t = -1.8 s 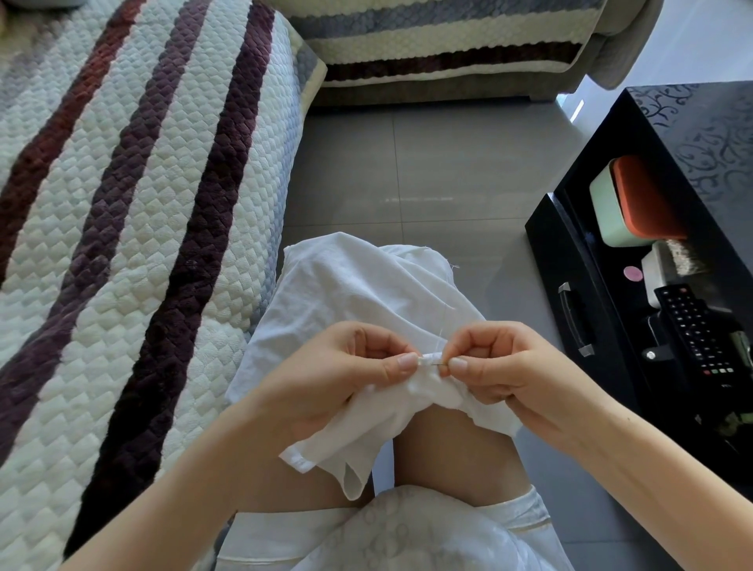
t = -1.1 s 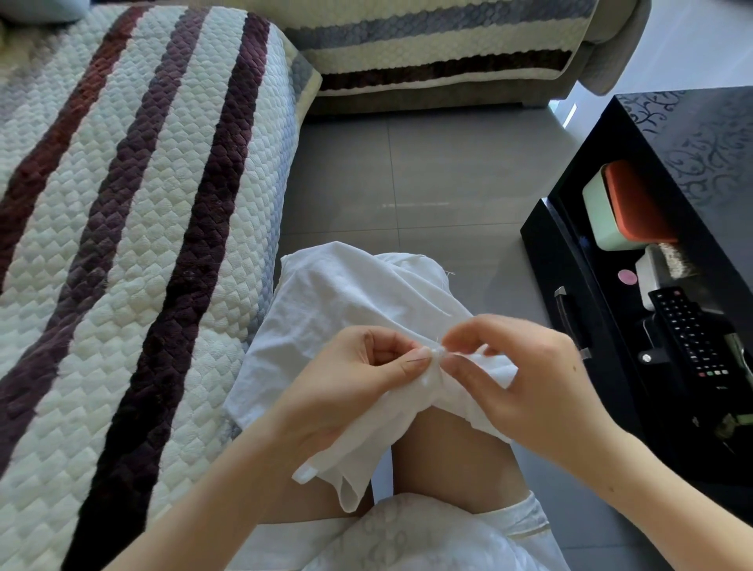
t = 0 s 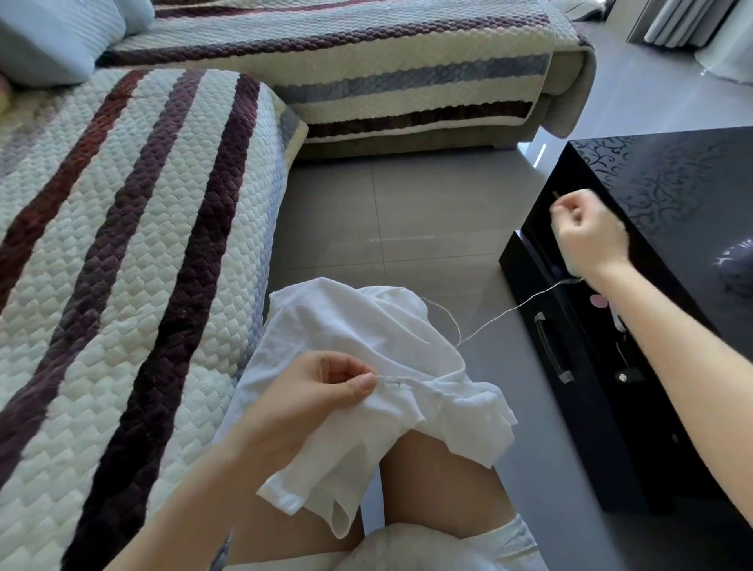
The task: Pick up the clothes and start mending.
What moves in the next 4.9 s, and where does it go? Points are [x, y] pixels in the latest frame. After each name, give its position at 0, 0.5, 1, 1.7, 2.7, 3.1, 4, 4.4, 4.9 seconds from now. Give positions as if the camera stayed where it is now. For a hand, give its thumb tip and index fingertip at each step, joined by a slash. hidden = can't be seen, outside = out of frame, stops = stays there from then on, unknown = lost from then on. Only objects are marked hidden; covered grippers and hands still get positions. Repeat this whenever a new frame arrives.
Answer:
sewing needle with white thread: [557, 198] [409, 359] [407, 343] [623, 96] [405, 358] [406, 292] [411, 383] stops
left hand: [386, 380]/[386, 388] [389, 379]/[390, 388] [385, 376]/[393, 386] [360, 395]/[367, 406] [372, 371]/[378, 381] [380, 370]/[387, 380] [382, 378]/[385, 388] stops
right hand: [557, 211]/[553, 212] [399, 366]/[402, 372] [403, 336]/[417, 355] [612, 88]/[645, 94] [398, 366]/[400, 375] [394, 314]/[401, 325] [418, 392]/[428, 407] [418, 398]/[421, 416] [424, 396]/[431, 413]

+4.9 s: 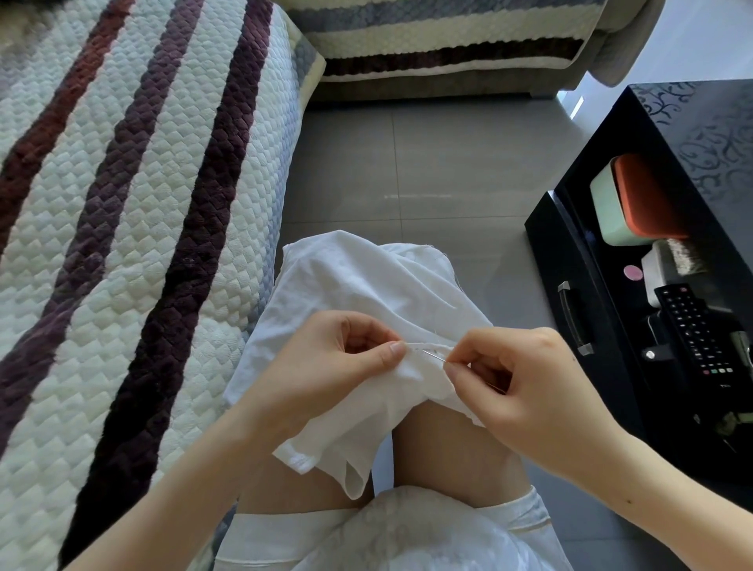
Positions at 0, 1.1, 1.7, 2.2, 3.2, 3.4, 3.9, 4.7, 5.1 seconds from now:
white garment: [394, 377] [395, 392] [393, 384] [390, 384] [376, 409] [380, 411] [392, 365] [394, 356] [397, 353]
sewing needle with white thread: [435, 356] [430, 362] [437, 357] [439, 349] [423, 338] [438, 336] [550, 183] [459, 292] [646, 146]
left hand: [405, 346]/[409, 352] [420, 356]/[423, 362] [418, 351]/[421, 363] [422, 344]/[425, 358] [434, 332]/[440, 339] [438, 326]/[439, 340] [401, 331]/[405, 345] [392, 330]/[396, 343] [390, 329]/[394, 341]
right hand: [453, 369]/[460, 388] [444, 366]/[445, 386] [447, 373]/[449, 381] [450, 351]/[453, 360] [439, 321]/[425, 337] [448, 321]/[436, 334] [547, 195]/[551, 199] [448, 301]/[453, 306] [641, 114]/[650, 123]

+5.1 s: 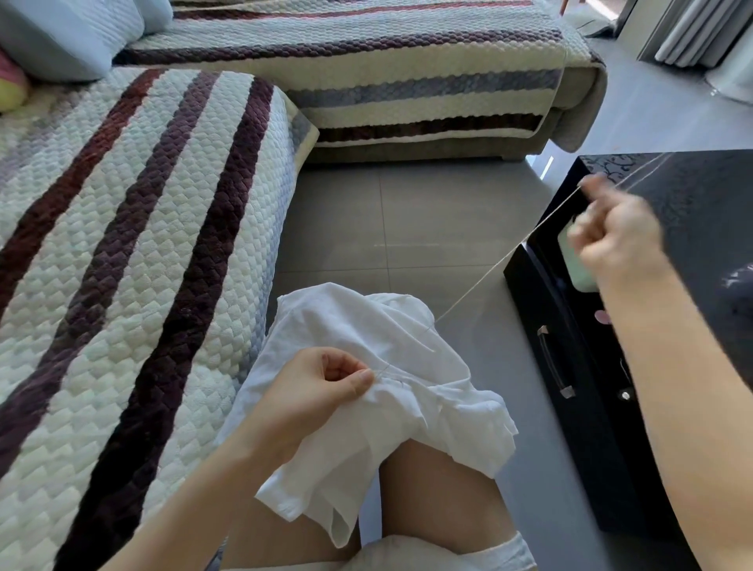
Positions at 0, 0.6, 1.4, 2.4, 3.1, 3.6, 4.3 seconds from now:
white garment: [379, 394] [380, 393] [379, 400] [370, 411] [372, 400] [370, 404] [374, 411]
sewing needle with white thread: [585, 212] [420, 365] [499, 290] [403, 371] [466, 356] [508, 345] [410, 371]
left hand: [373, 372]/[376, 383] [376, 370]/[379, 382] [383, 370]/[389, 380] [390, 373]/[396, 377] [389, 363]/[388, 358] [376, 375]/[377, 380] [382, 382]/[386, 363]
right hand: [578, 187]/[584, 195] [414, 356]/[414, 363] [450, 303]/[529, 318] [388, 376]/[393, 387] [476, 376]/[452, 315] [509, 386]/[474, 330] [399, 372]/[395, 381]

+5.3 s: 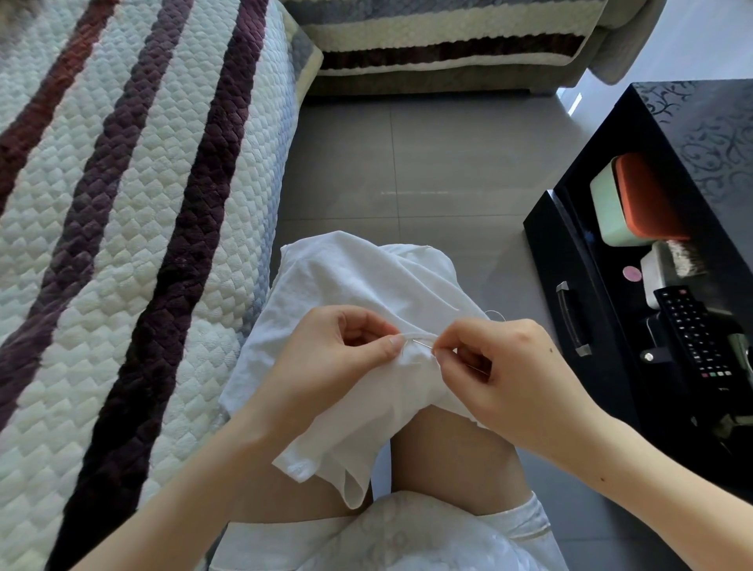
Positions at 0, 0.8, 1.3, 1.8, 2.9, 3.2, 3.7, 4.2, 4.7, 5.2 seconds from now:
white garment: [382, 377] [383, 380] [384, 386] [386, 384] [388, 390] [391, 390] [395, 389] [388, 387] [391, 388] [394, 384]
sewing needle with white thread: [424, 345] [422, 346] [422, 353] [421, 351] [418, 345] [424, 340] [490, 249] [558, 180] [425, 331] [565, 190]
left hand: [404, 340]/[407, 343] [403, 342]/[405, 348] [408, 347]/[412, 353] [404, 348]/[406, 353] [431, 350]/[431, 360] [430, 346]/[439, 352] [417, 349]/[422, 360] [401, 358]/[409, 365] stops
right hand: [443, 353]/[442, 368] [446, 353]/[440, 370] [437, 355]/[432, 372] [429, 353]/[426, 367] [430, 346]/[432, 357] [432, 334]/[424, 334] [481, 247]/[485, 267] [543, 179]/[534, 183] [424, 338]/[434, 354] [578, 179]/[584, 184]

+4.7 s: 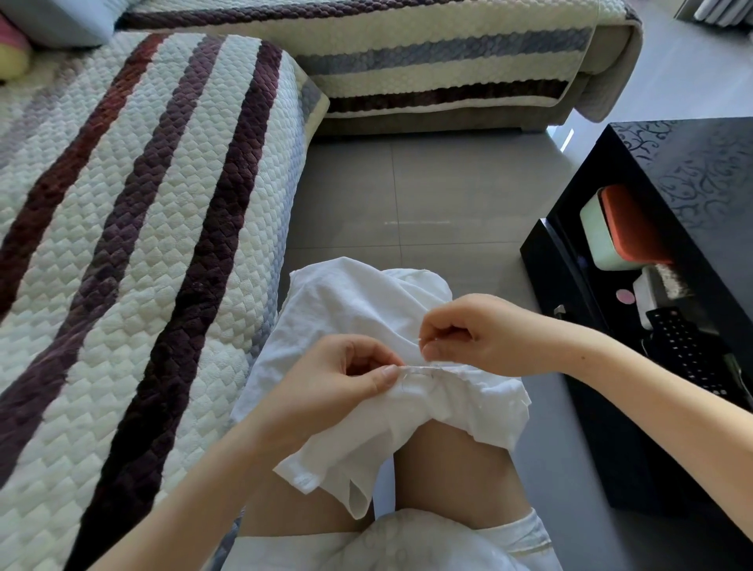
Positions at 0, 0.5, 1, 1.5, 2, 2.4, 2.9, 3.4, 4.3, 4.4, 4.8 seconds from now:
sewing needle with white thread: [421, 344] [551, 218] [423, 340] [523, 164] [438, 359] [450, 348] [421, 370] [421, 375] [418, 369] [416, 370] [409, 377]
left hand: [402, 369]/[410, 376] [401, 370]/[410, 375] [402, 367]/[411, 375] [401, 369]/[410, 377] [398, 368]/[410, 374] [400, 362]/[401, 371] [399, 365]/[402, 371] [399, 366]/[403, 371] [402, 366]/[400, 373] [404, 368]/[401, 374] [416, 375]/[413, 382]
right hand: [421, 351]/[430, 365] [561, 208]/[567, 212] [412, 351]/[418, 356] [530, 137]/[528, 158] [420, 370]/[419, 367] [437, 361]/[437, 350] [444, 379]/[444, 391] [436, 379]/[440, 394] [423, 370]/[424, 381] [419, 370]/[422, 381] [420, 379]/[418, 385]

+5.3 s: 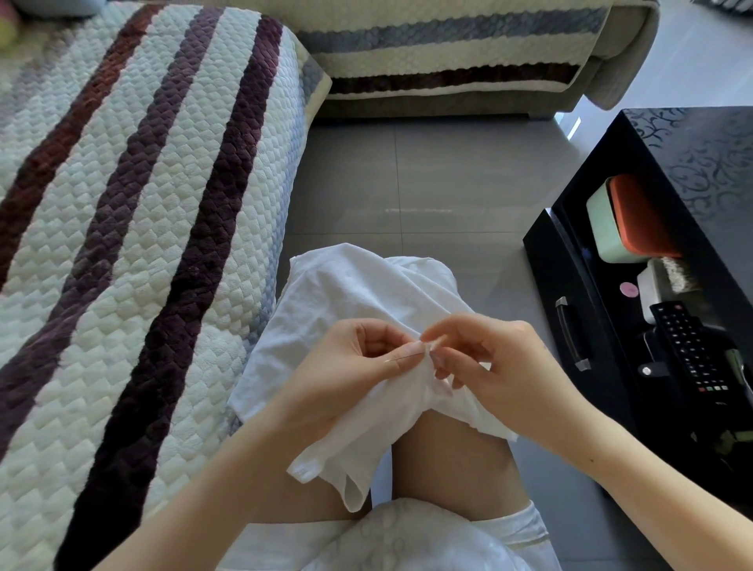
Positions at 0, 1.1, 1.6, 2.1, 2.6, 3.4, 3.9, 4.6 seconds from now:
sewing needle with white thread: [419, 350] [561, 200] [452, 328] [615, 153] [550, 216] [431, 328] [501, 192] [429, 356]
left hand: [427, 348]/[430, 359] [399, 360]/[407, 367] [393, 364]/[403, 370] [390, 358]/[403, 364] [389, 361]/[403, 367] [398, 360]/[414, 367] [395, 364]/[406, 371] [398, 358]/[409, 361]
right hand: [434, 351]/[421, 348] [567, 183]/[552, 193] [442, 338]/[439, 331] [616, 111]/[650, 125] [526, 229]/[524, 181] [418, 344]/[417, 340] [497, 175]/[501, 207] [412, 365]/[426, 376]

